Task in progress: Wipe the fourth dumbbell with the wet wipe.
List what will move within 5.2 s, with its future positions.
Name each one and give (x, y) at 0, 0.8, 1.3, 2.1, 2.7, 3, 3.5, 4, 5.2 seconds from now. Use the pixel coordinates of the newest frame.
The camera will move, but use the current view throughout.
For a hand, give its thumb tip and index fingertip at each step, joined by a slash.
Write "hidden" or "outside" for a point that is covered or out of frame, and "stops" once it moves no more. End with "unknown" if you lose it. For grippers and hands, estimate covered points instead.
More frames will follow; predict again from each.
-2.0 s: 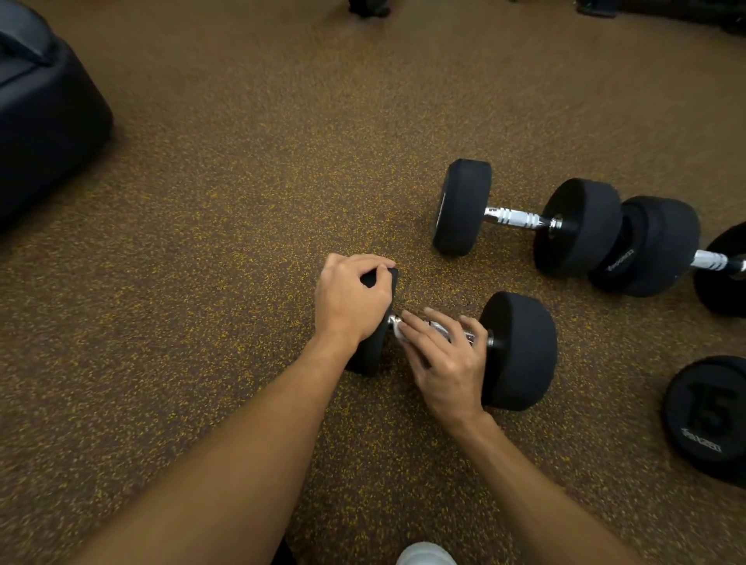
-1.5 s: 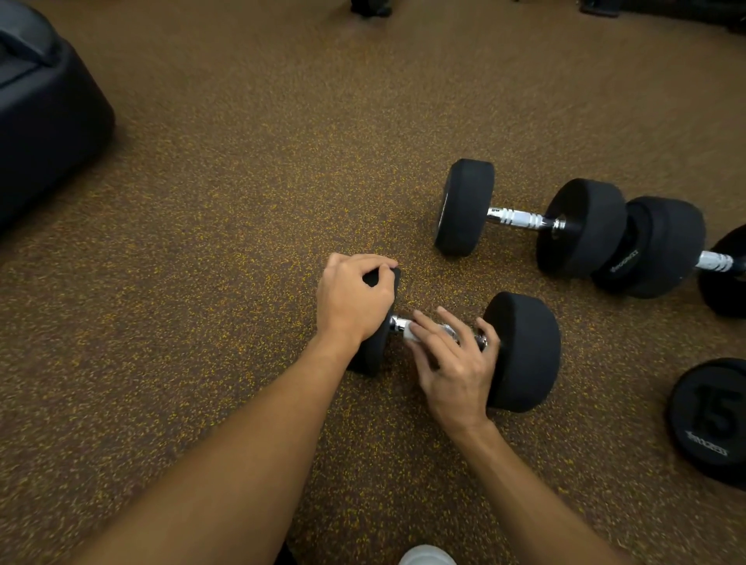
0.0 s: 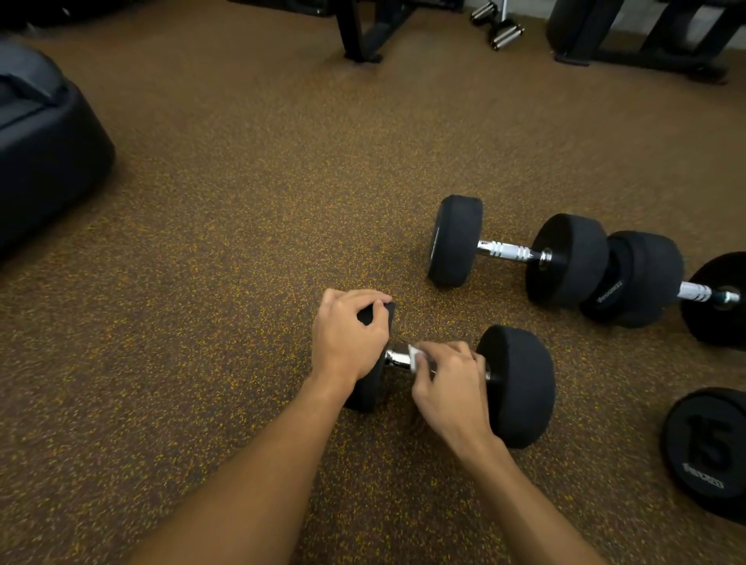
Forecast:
white wet wipe: (415, 358) (424, 353) (409, 351) (417, 357) (414, 361) (419, 364) (402, 360) (420, 358) (438, 368)
left hand: (377, 300)/(390, 297) (377, 301)/(388, 298) (377, 299)/(390, 298) (377, 299)/(390, 296) (377, 298)/(390, 296) (376, 295)/(390, 295) (376, 294)/(389, 292) (377, 294)/(390, 292) (422, 362)/(427, 334)
right hand: (421, 352)/(413, 343) (432, 348)/(426, 348) (416, 353)/(409, 344) (423, 364)/(419, 346) (416, 366)/(414, 349) (422, 373)/(420, 350) (410, 370)/(409, 345) (426, 365)/(423, 344) (469, 362)/(463, 339)

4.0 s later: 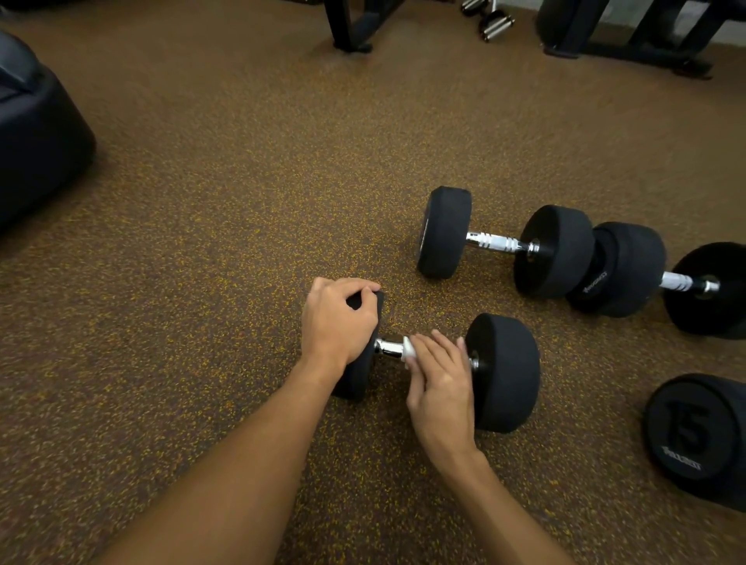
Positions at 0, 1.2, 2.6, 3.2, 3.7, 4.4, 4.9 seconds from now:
white wet wipe: (409, 348) (427, 358) hidden (437, 351) (450, 356) stops
left hand: (366, 285)/(379, 283) (411, 353)/(416, 325) (445, 342)/(446, 342) (430, 357)/(435, 347) (447, 362)/(447, 353) (441, 371)/(446, 352) (446, 370)/(446, 354)
right hand: (415, 355)/(412, 334) (458, 351)/(451, 329) (491, 329)/(486, 317) stops

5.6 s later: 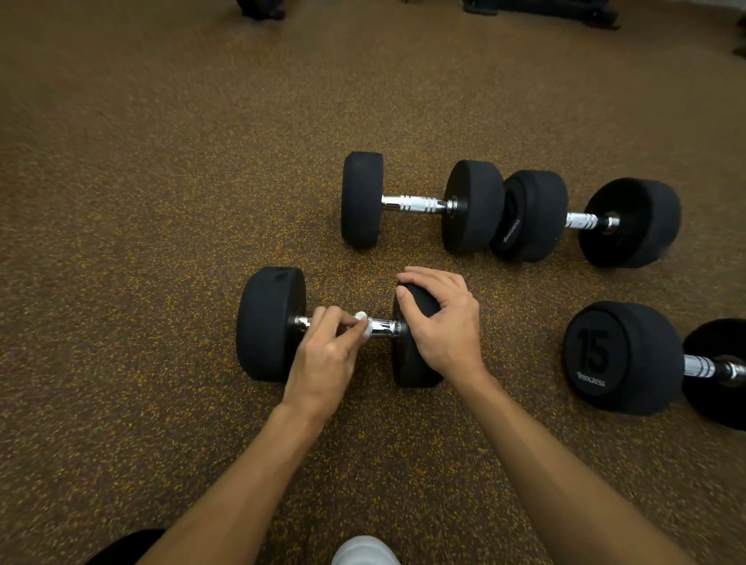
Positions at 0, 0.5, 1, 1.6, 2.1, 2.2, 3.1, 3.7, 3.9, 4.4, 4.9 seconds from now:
white wet wipe: (364, 324) (378, 323) (385, 322) (394, 326) (396, 324) (386, 319) (392, 321) (393, 330) (388, 327) (388, 328) (384, 321)
left hand: (364, 335)/(364, 318) (378, 329)/(378, 312) (386, 332)/(385, 320) (391, 324)/(392, 313) (394, 327)/(396, 316) (383, 329)/(384, 316) (391, 313)/(393, 309) (394, 327)/(396, 314) (388, 337)/(386, 324) (389, 335)/(387, 324) (387, 310)/(385, 302)

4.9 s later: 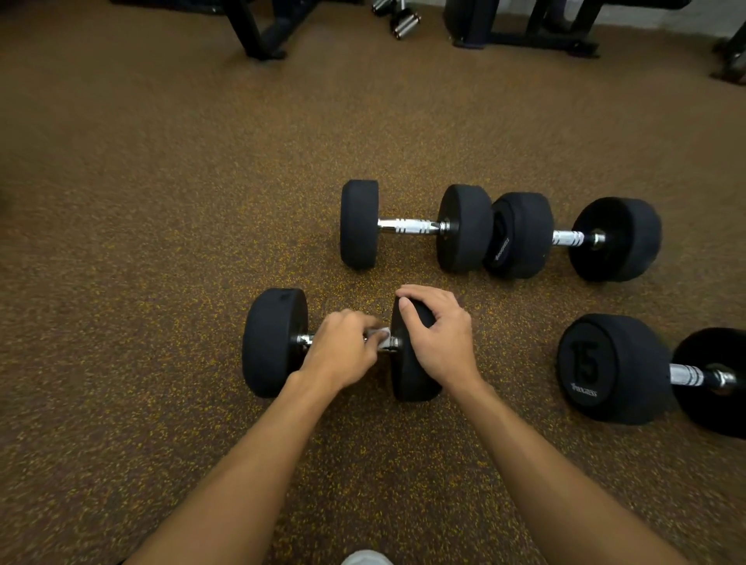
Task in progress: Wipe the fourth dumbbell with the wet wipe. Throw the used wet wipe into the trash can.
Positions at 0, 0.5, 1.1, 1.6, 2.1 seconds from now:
white wet wipe: (382, 338) (426, 287) outside outside outside
left hand: (385, 327)/(383, 320) (428, 275)/(434, 275) outside outside outside
right hand: (405, 300)/(399, 291) (460, 281)/(454, 259) outside outside outside

